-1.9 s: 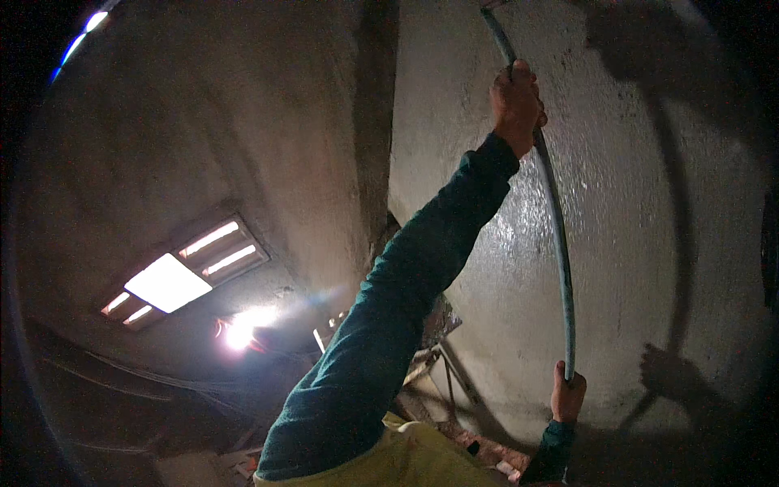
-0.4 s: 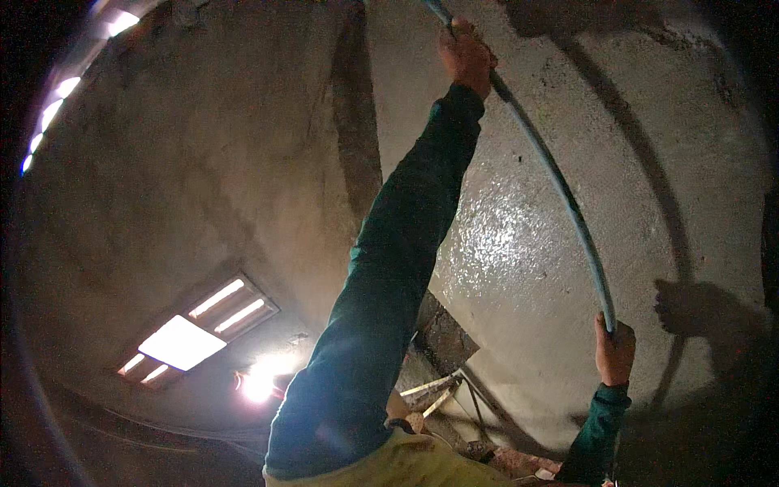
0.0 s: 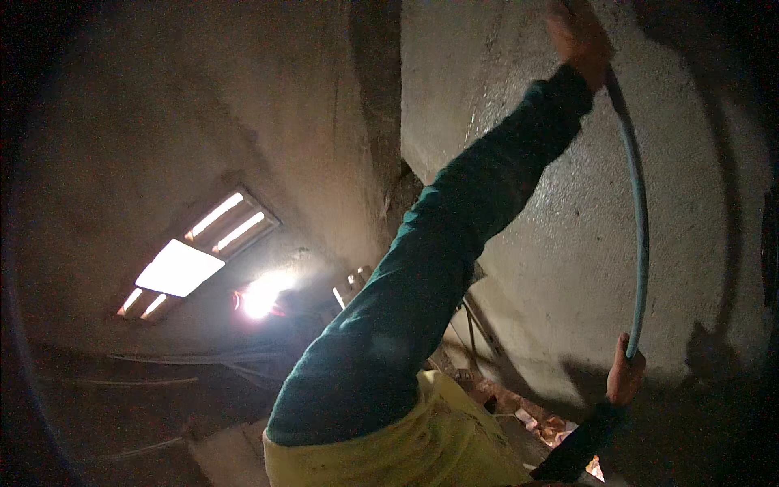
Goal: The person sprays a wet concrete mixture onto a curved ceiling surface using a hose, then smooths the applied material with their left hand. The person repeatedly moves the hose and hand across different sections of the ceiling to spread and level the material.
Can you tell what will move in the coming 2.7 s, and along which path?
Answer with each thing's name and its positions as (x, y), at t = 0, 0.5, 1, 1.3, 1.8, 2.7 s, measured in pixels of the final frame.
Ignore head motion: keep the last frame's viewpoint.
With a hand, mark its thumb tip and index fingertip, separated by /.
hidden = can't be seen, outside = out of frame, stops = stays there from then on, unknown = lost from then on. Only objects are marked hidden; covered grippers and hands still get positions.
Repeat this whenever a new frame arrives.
green hose: (639, 195) (651, 259) (709, 210) (731, 269) (752, 344) hidden
left hand: (580, 6)/outside (671, 126)/(664, 142) (748, 252)/(732, 261) (752, 322)/(734, 324) unknown
right hand: (625, 336)/(622, 360) (599, 396)/(604, 391) (593, 412)/(602, 408) (621, 417)/(625, 407) (660, 452)/(663, 433) outside

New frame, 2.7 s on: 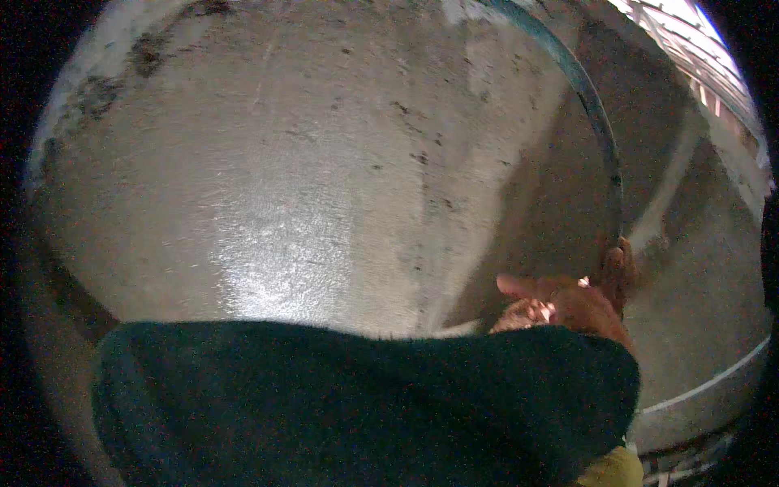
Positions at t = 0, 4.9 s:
green hose: (596, 112) (670, 327)
right hand: (631, 246)/(614, 235) (651, 367)/(641, 371)

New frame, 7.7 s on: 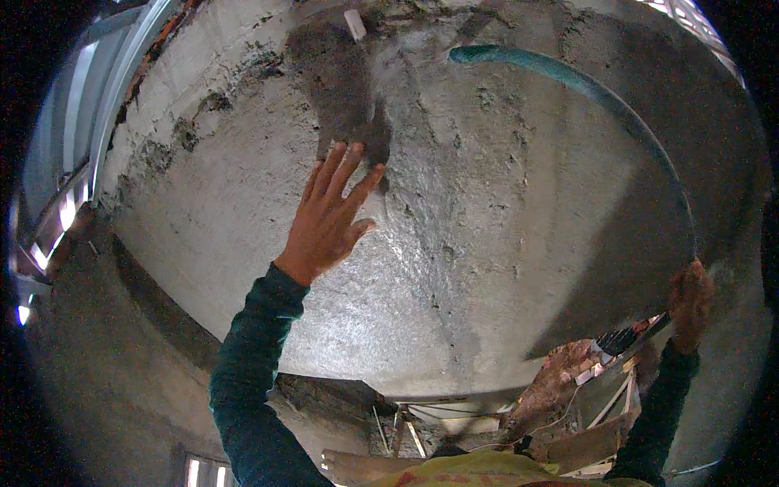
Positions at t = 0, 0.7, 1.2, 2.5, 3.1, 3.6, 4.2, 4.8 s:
green hose: (633, 119) (591, 209) (601, 226) (510, 283) (452, 277) (350, 263) (273, 246) (232, 221)
left hand: (369, 222)/(382, 167) (328, 240)/(301, 208) (337, 268)/(311, 237) unknown
right hand: (699, 265)/(688, 268) (601, 248)/(601, 251) (591, 265)/(594, 248) (510, 288)/(503, 300) (441, 295)/(446, 301) (360, 330)/(386, 313) (356, 319)/(374, 323) (302, 296)/(334, 295)

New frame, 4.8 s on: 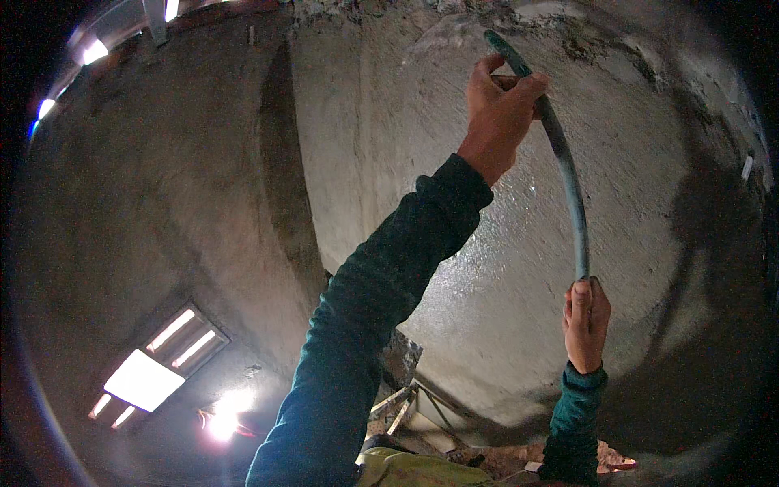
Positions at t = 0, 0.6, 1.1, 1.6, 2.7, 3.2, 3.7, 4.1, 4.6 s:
green hose: (566, 164) (484, 121) (422, 110) (408, 107) (520, 219) (616, 320) (673, 391) (693, 360) (718, 363)
left hand: (539, 78)/(507, 59) (433, 35)/(409, 26) (374, 39)/(362, 34) (370, 37)/(355, 26) unknown
right hand: (570, 286)/(572, 298) (508, 240)/(512, 229) (459, 212)/(465, 203) (435, 187)/(454, 197) (513, 274)/(524, 274) (614, 378)/(602, 385) (645, 439)/(631, 439) (651, 463)/(635, 461) (669, 467)/(656, 464)

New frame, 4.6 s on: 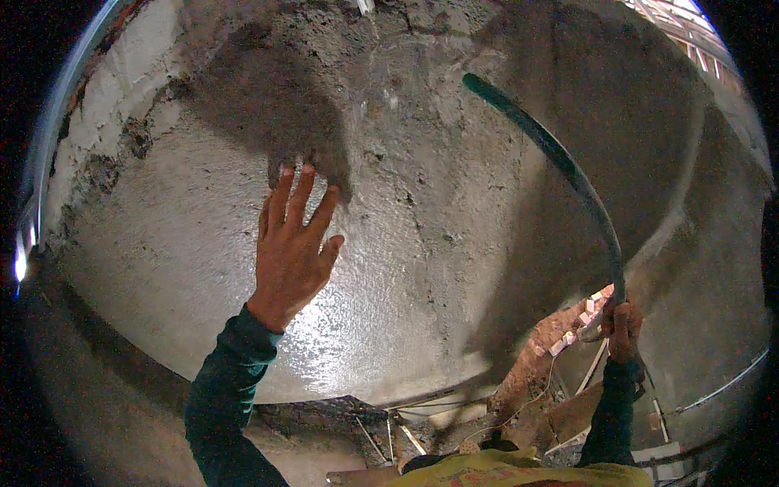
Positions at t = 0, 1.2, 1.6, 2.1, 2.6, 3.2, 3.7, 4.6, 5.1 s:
green hose: (572, 173) (520, 146) (623, 239) (661, 232) (693, 179) (722, 189) (732, 199) (735, 175) (719, 232)
left hand: (332, 236)/(333, 191) (390, 435)/(388, 421) (365, 410)/(363, 393) (381, 382)/(381, 360) (456, 331)/(458, 303) (546, 212)/(551, 182) (567, 157)/(574, 127) (572, 157)/(580, 116) (570, 153)/(579, 113)
right hand: (625, 305)/(610, 310) (585, 249)/(576, 265) (623, 287)/(603, 299) (653, 322)/(635, 327) (688, 291)/(669, 302) (720, 247)/(703, 262) (729, 222)/(715, 236) (737, 168)/(727, 181) (738, 186)/(727, 198)

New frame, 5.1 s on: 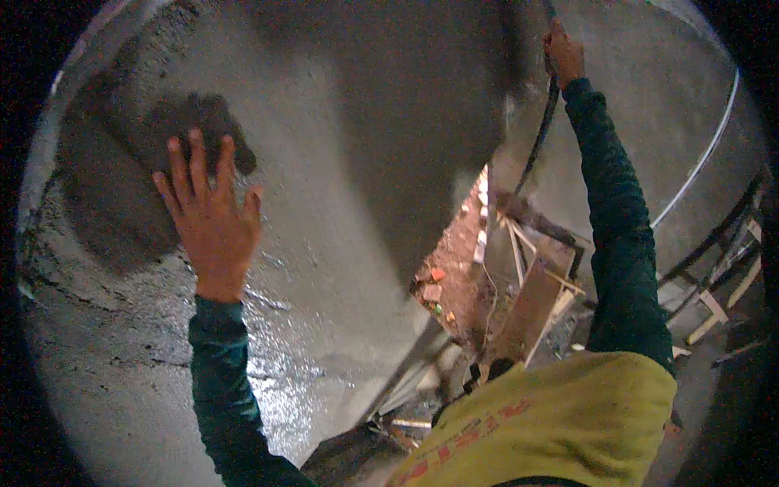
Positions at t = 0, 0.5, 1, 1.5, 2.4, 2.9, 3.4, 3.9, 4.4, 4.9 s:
green hose: (554, 91) (571, 160) (556, 170) (498, 133) (348, 226) (284, 276) (222, 342) (146, 431) (125, 459) (127, 478)
left hand: (250, 184)/(225, 138) (244, 181)/(227, 135) (228, 196)/(211, 149) (231, 258)/(223, 220) (148, 416)/(146, 404) unknown
right hand: (556, 22)/(546, 45) (569, 85)/(562, 106) (564, 143)/(549, 165) (527, 205)/(527, 217) (360, 243)/(367, 246) (305, 298)/(301, 284) (280, 365)/(263, 371) (240, 411)/(244, 401) (175, 449)/(183, 431) (164, 473)/(172, 452)

